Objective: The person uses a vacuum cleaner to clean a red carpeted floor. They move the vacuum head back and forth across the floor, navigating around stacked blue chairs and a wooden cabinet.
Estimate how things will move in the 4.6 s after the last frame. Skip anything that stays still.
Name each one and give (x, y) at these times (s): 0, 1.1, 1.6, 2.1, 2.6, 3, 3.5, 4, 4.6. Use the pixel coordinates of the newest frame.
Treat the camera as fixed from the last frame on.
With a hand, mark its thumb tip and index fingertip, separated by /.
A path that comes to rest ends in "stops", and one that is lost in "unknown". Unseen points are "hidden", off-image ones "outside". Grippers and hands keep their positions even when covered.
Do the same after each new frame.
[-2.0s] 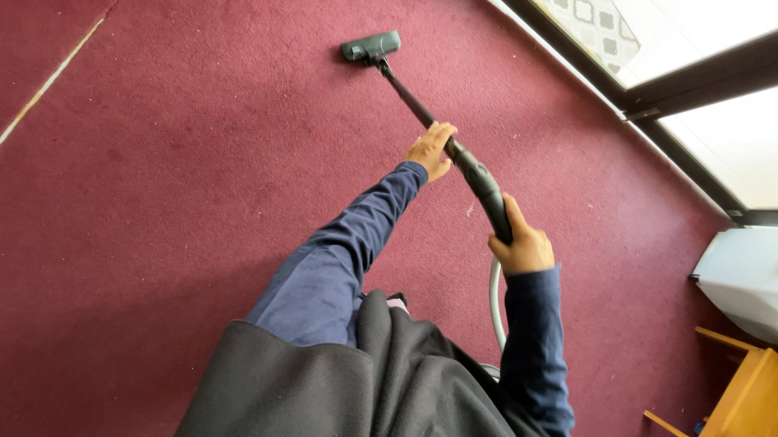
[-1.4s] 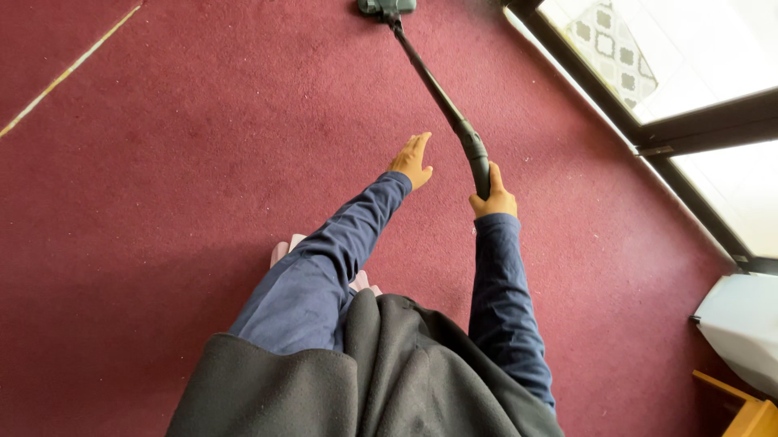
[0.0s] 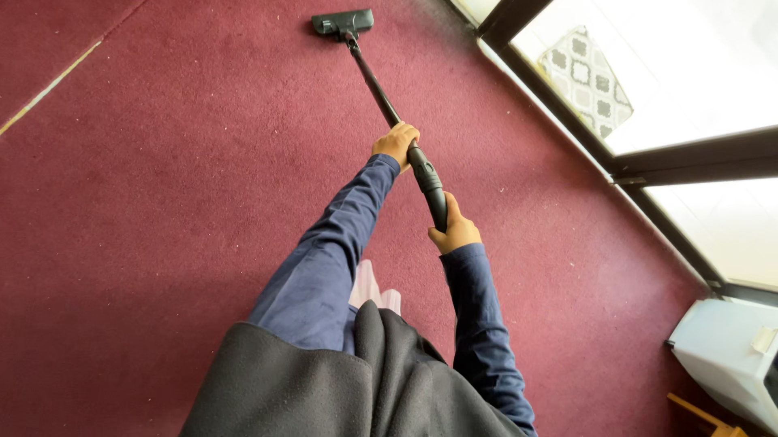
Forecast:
vacuum cleaner with black wand and grey hose: (391, 118) (457, 340) (464, 407) (434, 373) (453, 408) (420, 333) (336, 247) (313, 215) (342, 250)
left hand: (413, 148)/(413, 142) (485, 362)/(488, 357) (496, 434)/(496, 424) (463, 376)/(463, 372) (491, 406)/(490, 401) (463, 334)/(461, 330) (379, 261)/(373, 248) (347, 225)/(341, 213) (386, 260)/(379, 246)
right hand: (431, 231)/(446, 191) outside outside outside outside outside/(530, 408) (422, 358)/(423, 310) (384, 320)/(379, 273) (443, 353)/(440, 298)

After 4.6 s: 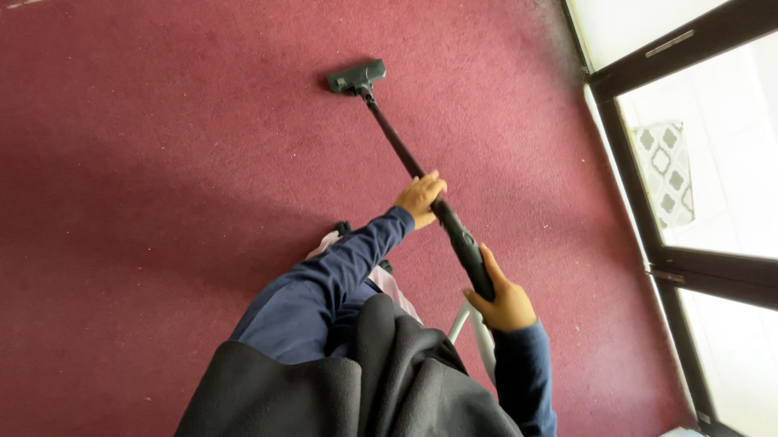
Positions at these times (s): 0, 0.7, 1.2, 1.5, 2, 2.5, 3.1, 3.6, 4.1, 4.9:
vacuum cleaner with black wand and grey hose: (415, 170) (377, 55) outside outside (423, 75) outside outside outside (518, 41) (508, 37)
left hand: (439, 208)/(441, 190) (402, 115)/(402, 93) (382, 66)/(376, 25) (378, 78)/(371, 38) (448, 142)/(458, 112) (429, 15)/outside (430, 14)/outside (443, 15)/outside (524, 100)/(528, 83) (503, 100)/(518, 83)
right hand: (467, 295)/(487, 246) (418, 164)/(436, 116) (393, 80)/(417, 43) (429, 104)/(450, 69) (471, 171)/(500, 135) (442, 26)/outside (488, 16)/outside (495, 32)/(517, 10) (590, 132)/(613, 123) (513, 142)/(529, 144)

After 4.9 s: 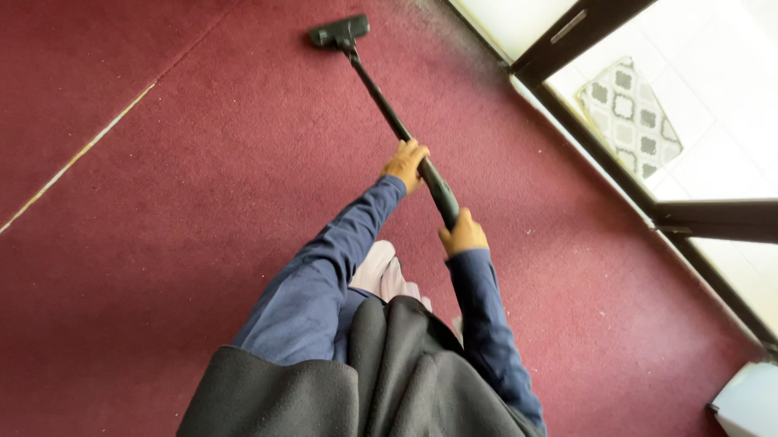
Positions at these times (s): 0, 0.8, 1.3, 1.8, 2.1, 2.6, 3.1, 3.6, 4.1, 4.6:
vacuum cleaner with black wand and grey hose: (395, 125) (383, 108) outside outside (336, 47) (388, 223) (311, 249) (208, 284) (323, 341) (247, 321)
left hand: (421, 176)/(427, 156) (417, 157)/(414, 125) (342, 85)/(326, 58) (347, 79)/(334, 54) (364, 105)/(356, 64) (441, 264)/(437, 246) (376, 263)/(367, 252) (271, 278)/(256, 267) (387, 332)/(380, 328) (312, 314)/(284, 295)
right hand: (443, 229)/(461, 223) (443, 208)/(455, 194) (362, 75)/(378, 66) (357, 60)/(372, 56) (385, 151)/(399, 145) (497, 357)/(509, 328) (425, 355)/(427, 321) (301, 364)/(309, 339) outside/(451, 424) (330, 372)/(348, 351)

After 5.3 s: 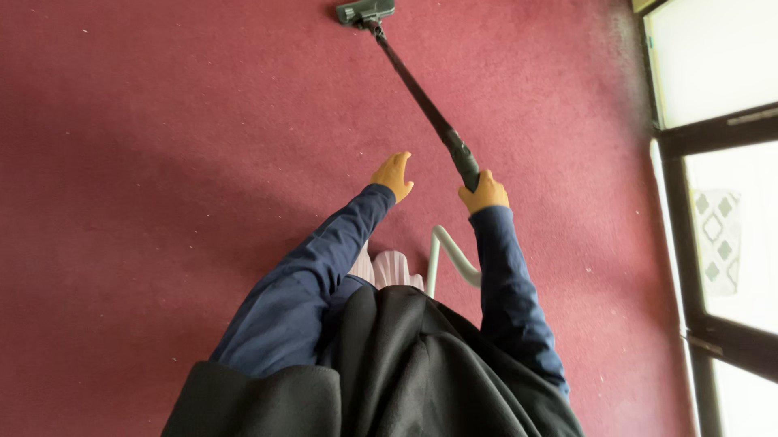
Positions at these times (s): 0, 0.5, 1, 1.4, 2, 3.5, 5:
vacuum cleaner with black wand and grey hose: (422, 100) (446, 228) (437, 131) (424, 13) (439, 180) (483, 368) (425, 400)
left hand: (411, 182)/(408, 152) (462, 265)/(470, 252) (431, 197)/(432, 161) (387, 145)/(385, 118) (451, 215)/(466, 187) (523, 412)/(522, 395) (456, 422)/(463, 415)
right hand: (461, 189)/(479, 182) (473, 357)/(500, 329) (459, 215)/(475, 183) (442, 92)/(460, 60) (478, 320)/(498, 276) outside outside

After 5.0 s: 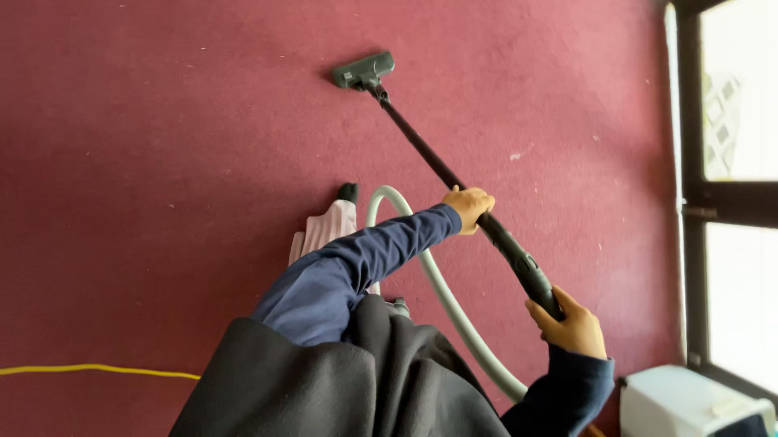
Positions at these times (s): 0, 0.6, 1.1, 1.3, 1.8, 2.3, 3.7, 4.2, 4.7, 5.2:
vacuum cleaner with black wand and grey hose: (450, 181) (455, 197) (454, 205) (423, 172) (393, 47) (362, 180) outside (254, 134) (259, 25) outside
left hand: (476, 222)/(484, 212) (476, 230)/(483, 216) (478, 242)/(486, 227) (447, 225)/(458, 210) (385, 128)/(389, 93) (400, 245)/(400, 224) (229, 141)/(215, 107) (280, 205)/(287, 173) (261, 163)/(262, 124) (258, 77)/(261, 39)
right hand: (528, 307)/(539, 293) (531, 306)/(549, 292) (525, 328)/(540, 305) (476, 294)/(490, 283) (416, 150)/(436, 149) (416, 318)/(428, 302) (257, 93)/(279, 78) (270, 246)/(301, 228) (287, 125)/(307, 135) (281, 120)/(307, 124)

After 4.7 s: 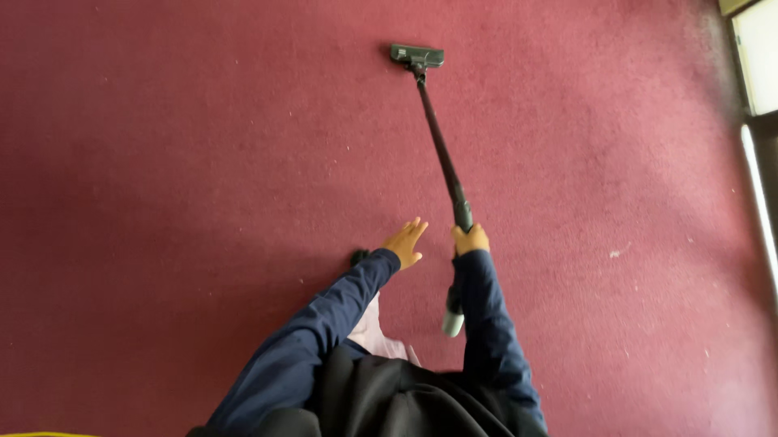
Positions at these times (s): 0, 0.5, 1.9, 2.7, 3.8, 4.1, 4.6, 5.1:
vacuum cleaner with black wand and grey hose: (440, 146) (441, 126) outside (459, 148) (441, 271) (361, 230) (434, 349) (349, 291)
left hand: (418, 254)/(424, 221) (430, 184)/(439, 156) (454, 83)/(456, 56) (494, 205)/(491, 193) (499, 312)/(490, 299) (397, 276)/(397, 253) (504, 404)/(489, 381) (397, 325)/(393, 310)
right hand: (452, 225)/(464, 232) (449, 220)/(467, 224) (490, 76)/(500, 75) (531, 264)/(536, 251) (549, 377)/(557, 358) (425, 333)/(439, 312) outside (420, 406)/(419, 360)

